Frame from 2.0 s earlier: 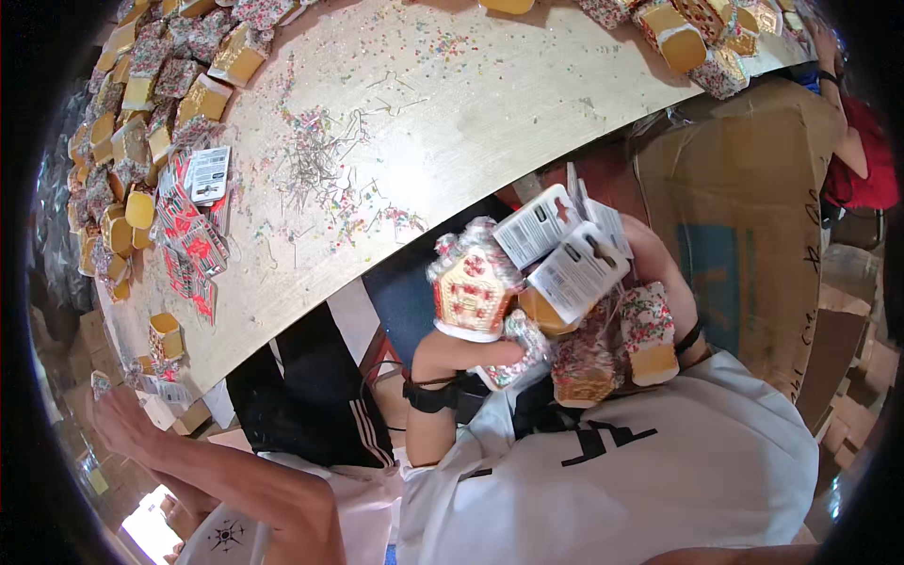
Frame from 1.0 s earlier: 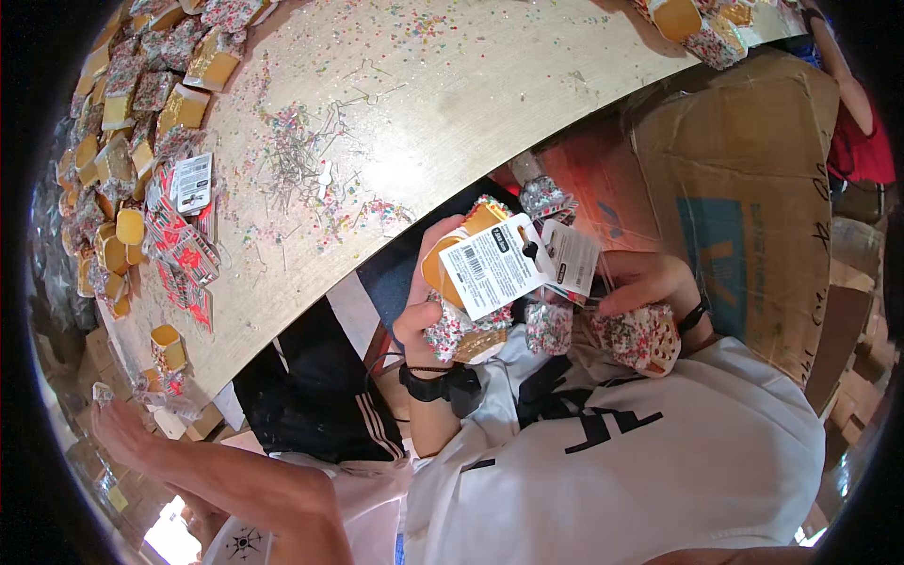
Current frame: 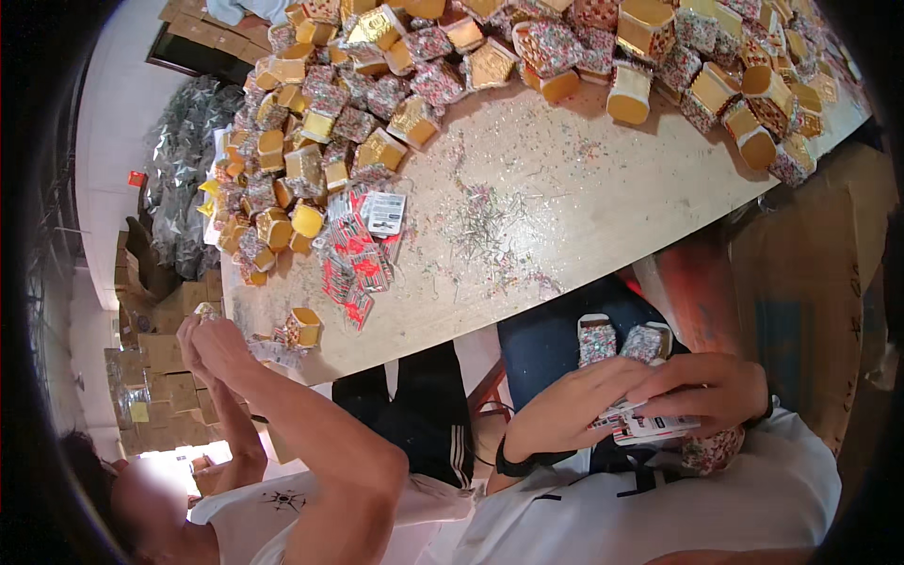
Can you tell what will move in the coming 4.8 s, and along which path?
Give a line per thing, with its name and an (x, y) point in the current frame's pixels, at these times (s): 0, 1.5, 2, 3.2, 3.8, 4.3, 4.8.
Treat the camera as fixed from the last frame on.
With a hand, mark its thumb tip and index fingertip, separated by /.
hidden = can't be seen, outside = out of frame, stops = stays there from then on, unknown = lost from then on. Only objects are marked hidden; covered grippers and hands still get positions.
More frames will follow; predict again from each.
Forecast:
gingerbread house ornament with sprinkle roof: (630, 92) (630, 92) (630, 92) (619, 180) (601, 155) stops
stack of red and white card tags: (350, 282) (350, 282) (350, 282) (350, 282) (354, 273) (318, 289) (567, 386)
left hand: (622, 429)/(655, 367) (856, 420)/(864, 417) (713, 330)/(741, 313) (484, 312)/(420, 273) (395, 272)/(345, 270) (297, 316)/(287, 266) (482, 406)/(471, 356)
right hand: (665, 439)/(643, 413) (721, 392)/(729, 369) (701, 312)/(697, 291) (617, 240)/(645, 164) (606, 192)/(633, 111) (604, 195)/(622, 116) (635, 385)/(594, 300)

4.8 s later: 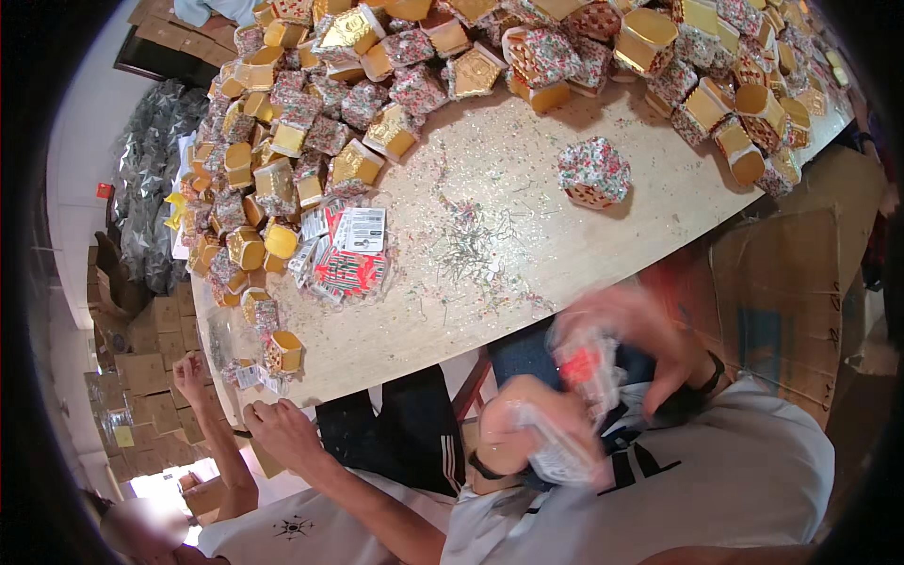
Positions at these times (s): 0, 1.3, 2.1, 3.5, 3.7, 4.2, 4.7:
stack of red and white card tags: (572, 410) (609, 339) (550, 384) (656, 319) stops
red and white card tag: hidden hidden hidden (586, 401) (613, 416) (668, 448) (642, 472)
left hand: (492, 437)/(480, 392) (628, 382)/(595, 327) (549, 404)/(542, 373) (588, 419)/(602, 414) (597, 422)/(615, 402) (669, 452)/(698, 420) (639, 469)/(655, 447)
right hand: (634, 401)/(592, 321) (604, 308)/(615, 311) (592, 396)/(584, 374) (550, 272)/(547, 221) (542, 265)/(538, 205) (598, 273)/(584, 260) (643, 337)/(651, 329)

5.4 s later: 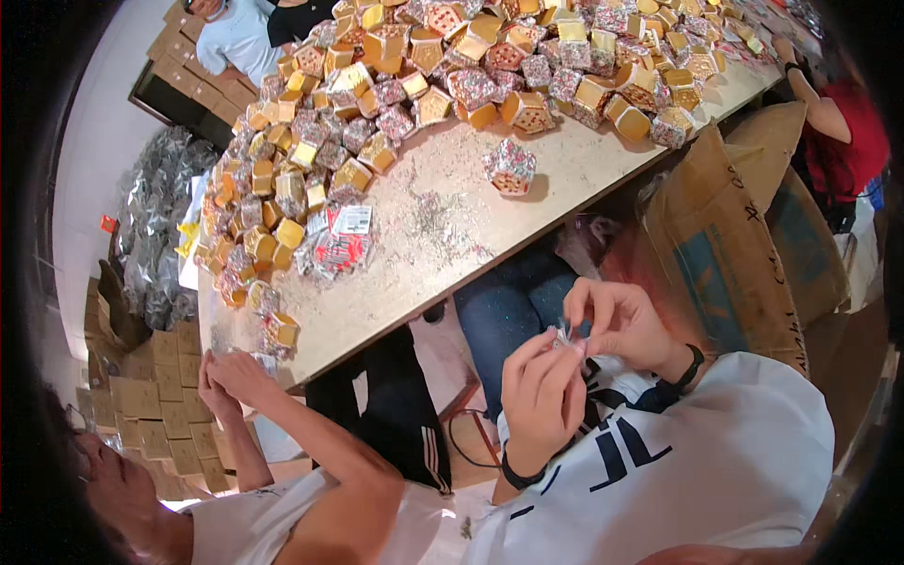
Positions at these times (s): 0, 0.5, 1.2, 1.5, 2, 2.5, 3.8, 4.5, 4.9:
gingerbread house ornament with sprinkle roof: (510, 167) (510, 167) (510, 167) (510, 167) (510, 167) (507, 161) (490, 205) (498, 233) (495, 229)
red and white card tag: (568, 342) (562, 354) (584, 353) (583, 311) (579, 243) (571, 182) hidden (563, 241) (559, 240)
left hand: (567, 365)/(575, 346) (558, 358)/(568, 350) (576, 372)/(585, 363) (587, 319)/(580, 321) (569, 260)/(567, 273) (531, 181)/(496, 138) (514, 227)/(512, 195) (522, 272)/(516, 223) (524, 271)/(516, 221)
right hand: (583, 354)/(600, 342) (574, 354)/(567, 357) (600, 371)/(593, 370) (605, 320)/(602, 305) (581, 253)/(583, 241) (551, 179)/(551, 169) (538, 225)/(536, 205) (548, 249)/(544, 231) (543, 244)/(539, 227)

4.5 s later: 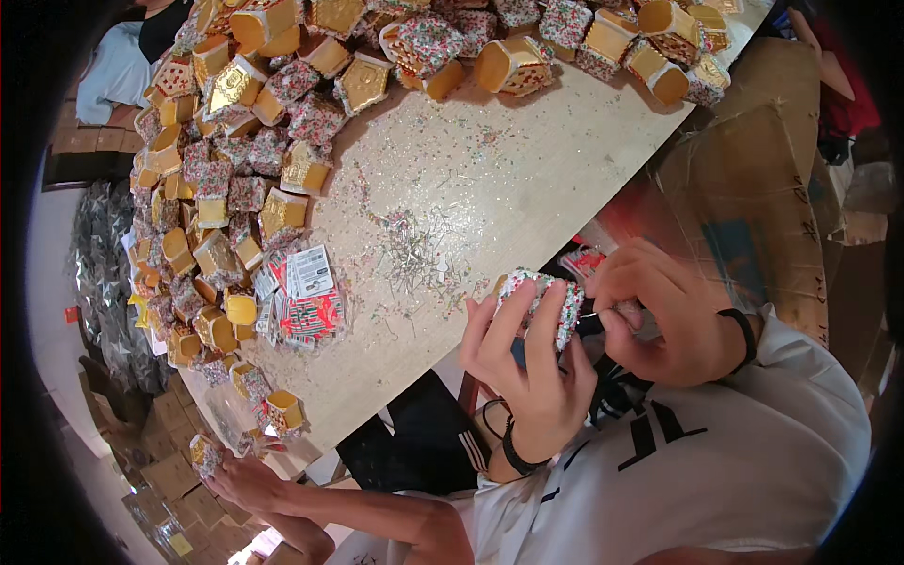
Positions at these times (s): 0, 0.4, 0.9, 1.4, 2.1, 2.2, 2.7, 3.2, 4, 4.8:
gingerbread house ornament with sprinkle roof: (538, 308) (536, 308) (541, 299) (599, 359) (586, 375) (570, 381) (563, 340) (543, 360) stops
stack of red and white card tags: (582, 263) (582, 263) (582, 263) (582, 263) (598, 283) (596, 290) (597, 300) hidden hidden hidden
red and white card tag: (631, 314) (628, 318) hidden hidden (604, 319) (585, 326) hidden hidden hidden hidden
red and white card tag: hidden hidden hidden hidden hidden hidden hidden hidden (581, 308) (553, 316)
left hand: (564, 325)/(560, 286) (567, 325)/(559, 285) (566, 326)/(571, 283) (605, 380)/(600, 332) (586, 397)/(584, 341) (567, 407)/(564, 348) (582, 367)/(562, 317) (604, 340)/(592, 319) (580, 354)/(570, 349) (535, 324)/(532, 285)
right hand: (607, 316)/(609, 307) (601, 314)/(602, 304) (600, 320)/(596, 302) (623, 344)/(615, 341) (623, 317)/(595, 281) (617, 294)/(590, 262) (630, 287)/(619, 262) (635, 333)/(609, 332) (533, 271)/(514, 256) (584, 251)/(564, 245)

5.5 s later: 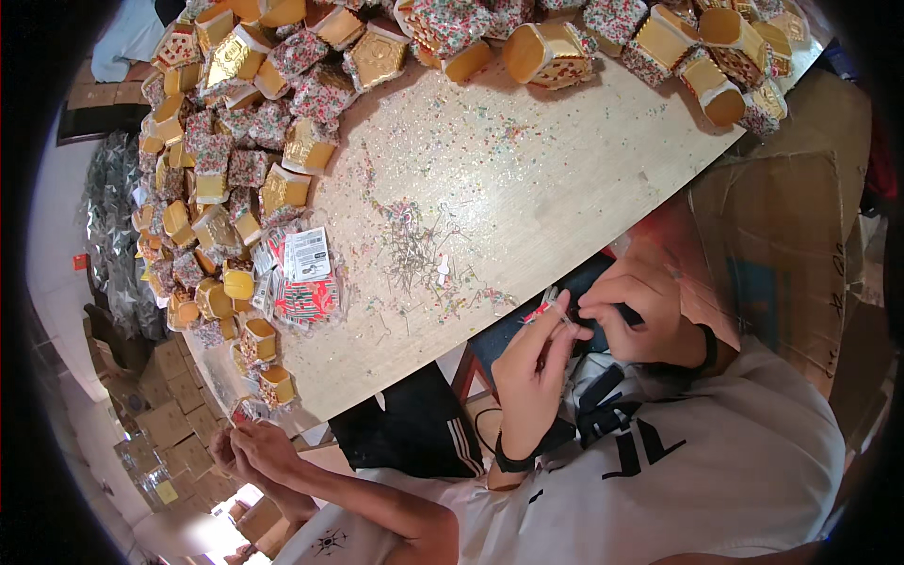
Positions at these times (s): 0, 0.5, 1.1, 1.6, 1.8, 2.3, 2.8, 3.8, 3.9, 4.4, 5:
gingerbread house ornament with sprinkle roof: (548, 55) (548, 55) (548, 55) (548, 55) (548, 55) (548, 55) (548, 55) (546, 360) (541, 361) (535, 365) (542, 361)
red and white card tag: (551, 308) (567, 312) hidden hidden hidden hidden hidden hidden hidden hidden (597, 350)
left hand: (566, 329)/(560, 293) (577, 333)/(575, 324) (605, 321)/(618, 303) (629, 323)/(627, 317) (629, 314)/(628, 310) (618, 308)/(613, 320) (632, 285)/(623, 300) (573, 372)/(517, 316) (573, 373)/(517, 319) (566, 375)/(511, 324) (580, 369)/(509, 330)
right hand: (592, 299)/(591, 300) (602, 320)/(608, 306) (635, 323)/(640, 321) (646, 330)/(656, 330) (649, 318)/(656, 321) (646, 318)/(647, 305) (651, 304)/(662, 300) (597, 348)/(598, 345) (594, 354)/(594, 350) (586, 365)/(590, 361) (589, 364)/(595, 352)

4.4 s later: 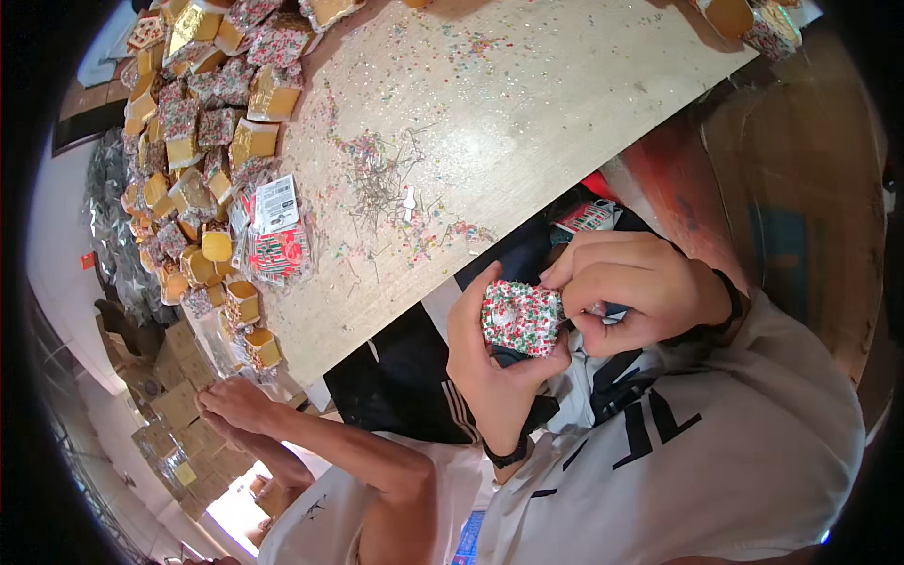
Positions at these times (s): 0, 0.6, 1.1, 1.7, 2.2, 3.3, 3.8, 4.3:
gingerbread house ornament with sprinkle roof: (521, 316) (529, 312) (520, 305) (515, 305) (567, 277) stops
stack of red and white card tags: (589, 218) (589, 218) (589, 218) (589, 218) (638, 242) (621, 256) stops
red and white card tag: hidden (596, 299) (591, 295) (585, 291) (608, 285) hidden hidden hidden
red and white card tag: hidden hidden hidden hidden hidden (671, 206) (587, 335) (569, 290)
left hand: (561, 330)/(491, 268) (578, 324)/(488, 274) (570, 311)/(484, 278) (552, 319)/(479, 270) (527, 373)/(494, 316) (602, 395)/(619, 380) (553, 391)/(601, 318) (576, 327)/(587, 289)
right hand: (582, 317)/(584, 311) (586, 317)/(592, 301) (580, 313)/(580, 302) (561, 305)/(544, 268) (626, 250)/(613, 200) (632, 197)/(621, 171) (529, 245)/(484, 212) (550, 225)/(530, 212)

